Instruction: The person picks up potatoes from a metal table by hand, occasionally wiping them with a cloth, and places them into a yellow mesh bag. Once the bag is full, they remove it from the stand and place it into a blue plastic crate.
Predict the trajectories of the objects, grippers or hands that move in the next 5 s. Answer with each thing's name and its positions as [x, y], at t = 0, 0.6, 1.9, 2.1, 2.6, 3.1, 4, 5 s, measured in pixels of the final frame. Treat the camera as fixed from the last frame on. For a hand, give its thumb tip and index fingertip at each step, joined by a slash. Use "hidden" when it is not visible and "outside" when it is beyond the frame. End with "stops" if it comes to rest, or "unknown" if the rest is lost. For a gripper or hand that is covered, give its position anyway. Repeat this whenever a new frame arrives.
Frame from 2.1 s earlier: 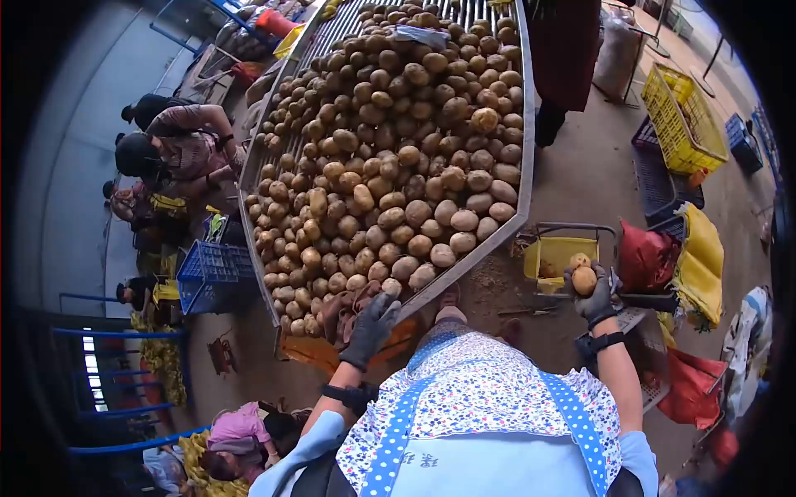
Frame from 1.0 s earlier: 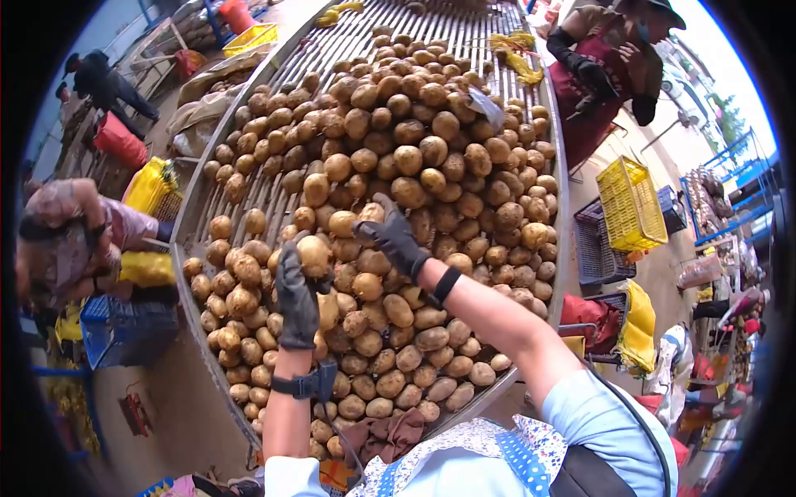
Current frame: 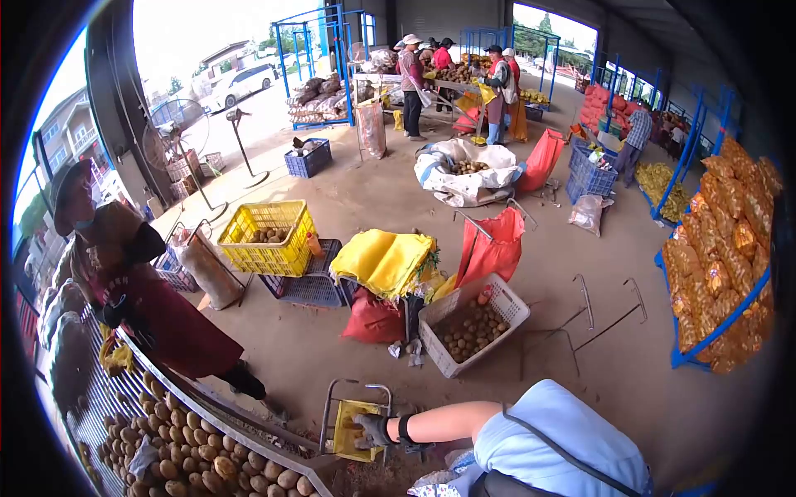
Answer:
handful of potatoes: hidden outside [349, 444] hidden hidden hidden hidden hidden
handful of potatoes: hidden hidden hidden hidden outside outside [346, 466] hidden
left hand: outside/[275, 496] outside [353, 470]/[341, 460] outside outside unknown
right hand: [353, 413]/[351, 419] outside [353, 419]/[349, 429] [336, 429]/[338, 437] outside outside [346, 437]/[339, 448] outside

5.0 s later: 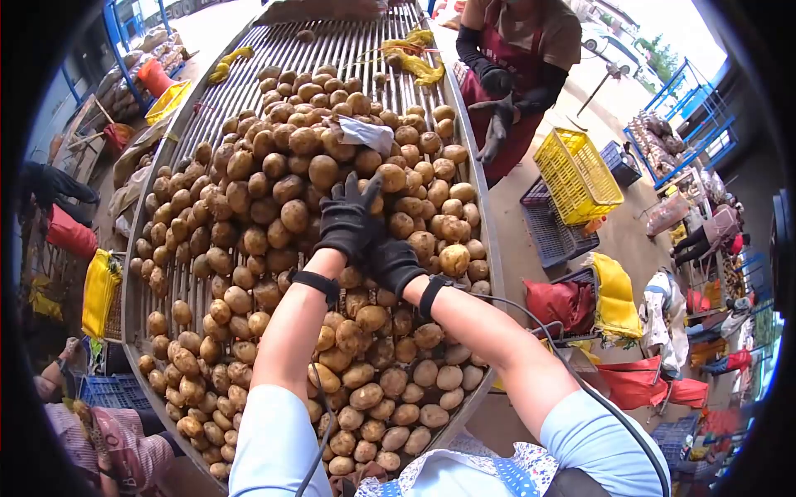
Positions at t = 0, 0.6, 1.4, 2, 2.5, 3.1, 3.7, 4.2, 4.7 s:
handful of potatoes: hidden hidden [386, 205] [442, 253] [548, 374] hidden hidden hidden hidden
pair of large potatoes: hidden hidden hidden hidden hidden hidden [367, 328] [368, 331] [459, 403]
left hand: [382, 216]/[376, 179] [528, 395]/[527, 351] [365, 346]/[347, 305] [373, 192]/[359, 164] [548, 381]/[545, 382] [394, 451]/[382, 434] [343, 370]/[338, 351] [338, 383]/[325, 350] [339, 301]/[329, 270]
right hand: [358, 253]/[360, 239] [539, 339]/[517, 338] [384, 214]/[394, 170] [447, 222]/[423, 219] [564, 362]/[547, 363] [473, 295]/[473, 266] [381, 351]/[365, 320] [387, 369]/[376, 340] [485, 392]/[452, 380]

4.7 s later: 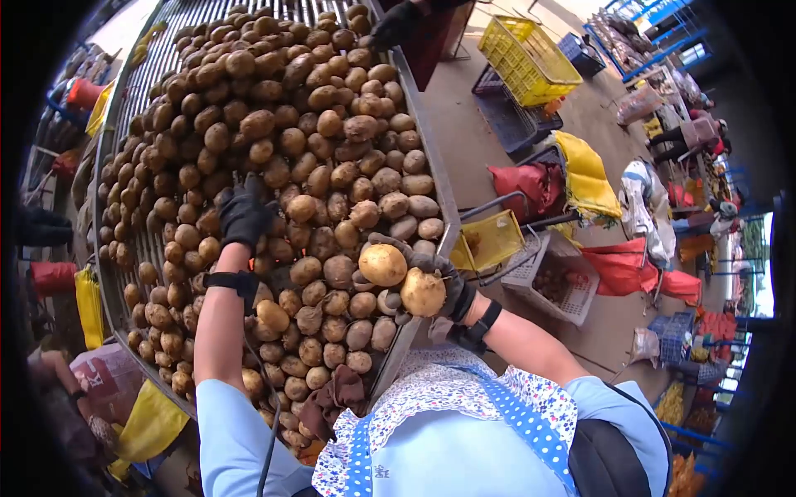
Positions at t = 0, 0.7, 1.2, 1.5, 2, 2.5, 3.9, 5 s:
handful of three potatoes: hidden hidden hidden hidden [238, 280] [246, 284] [480, 286] [368, 258]
left hand: [271, 202]/[254, 176] [541, 261]/[519, 230] [408, 315]/[393, 306] [337, 387]/[329, 379] [268, 314]/[245, 304] [174, 255]/[167, 245] [202, 225]/[178, 209] [195, 247]/[179, 242]
right hand: [425, 259]/[390, 254] [554, 250]/[554, 236] [529, 239]/[523, 224] [355, 265]/[344, 257] [236, 264]/[215, 261] [246, 250]/[226, 279] [503, 258]/[456, 260] [387, 228]/[362, 236]

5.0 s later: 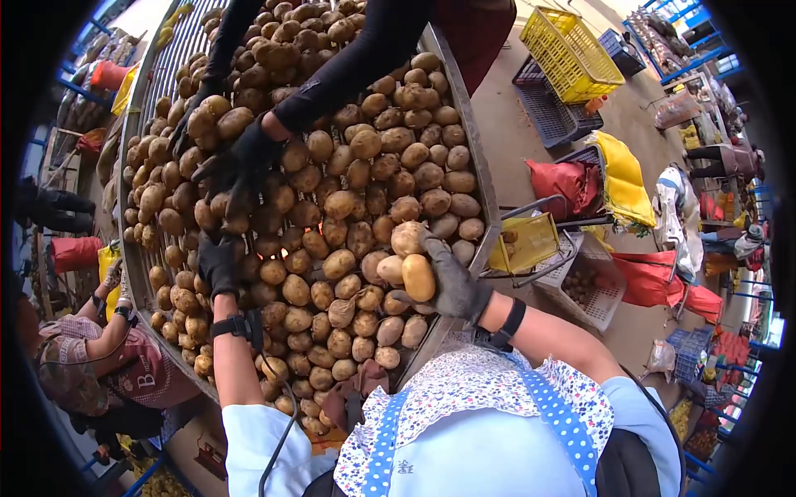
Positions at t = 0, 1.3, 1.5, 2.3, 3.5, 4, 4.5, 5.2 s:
yellow mesh bag: [524, 244] [524, 244] [524, 244] [524, 244] [512, 235] [479, 359] outside [370, 482]
metal bag clamp arm: [532, 206] [532, 206] [532, 206] [532, 206] [529, 198] [514, 177] stops
rough brown potato: hidden [198, 287] [444, 294] hidden hidden hidden hidden hidden
left hand: [224, 233]/[208, 228] [215, 308]/[157, 279] [464, 330]/[405, 242] [508, 281]/[499, 275] [489, 258]/[487, 249] [479, 372]/[477, 362] outside [391, 489]/[388, 487]
right hand: [430, 232]/[402, 237] [484, 264]/[461, 257] [522, 279]/[476, 263] [595, 227]/[588, 210] [556, 173]/[554, 147] [539, 359]/[529, 349] [395, 490]/[400, 489] [387, 480]/[387, 474]

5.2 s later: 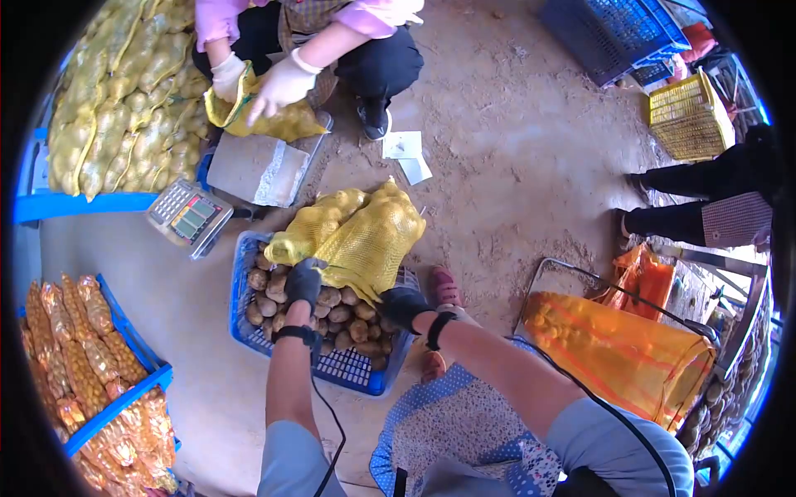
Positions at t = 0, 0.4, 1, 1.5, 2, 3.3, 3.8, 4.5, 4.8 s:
yellow mesh bag: [371, 242] [377, 282] hidden hidden hidden hidden hidden hidden hidden
left hand: [316, 270]/[322, 264] [380, 324]/[374, 300] unknown
right hand: [376, 301]/[382, 299] [525, 450]/[519, 445] unknown

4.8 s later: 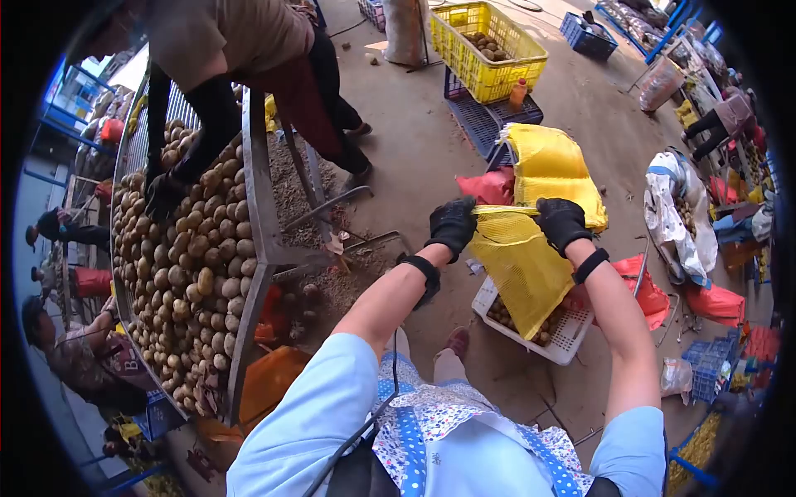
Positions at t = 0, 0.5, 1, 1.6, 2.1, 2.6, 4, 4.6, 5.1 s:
yellow mesh bag: [520, 263] [350, 253] [343, 249] [334, 248] [324, 232] [334, 230] [358, 283] [292, 275] [292, 275]
metal bag clamp arm: [378, 324] [378, 324] [378, 324] [378, 324] [378, 324] [378, 324] hidden [281, 317] hidden
left hand: [471, 213]/[471, 207] [328, 261]/[329, 252] [324, 251]/[325, 245] [301, 246]/[302, 243] [304, 237]/[296, 222] [302, 248]/[304, 239] [343, 306]/[343, 310] [207, 328]/[201, 319] [157, 291]/[146, 279]
right hand: [533, 216]/[538, 210] [379, 227]/[369, 209] [364, 216]/[361, 183] [366, 213]/[356, 194] [351, 196]/[345, 201] [359, 203]/[351, 205] [394, 277]/[404, 265] [288, 303]/[285, 297] [189, 300]/[171, 291]

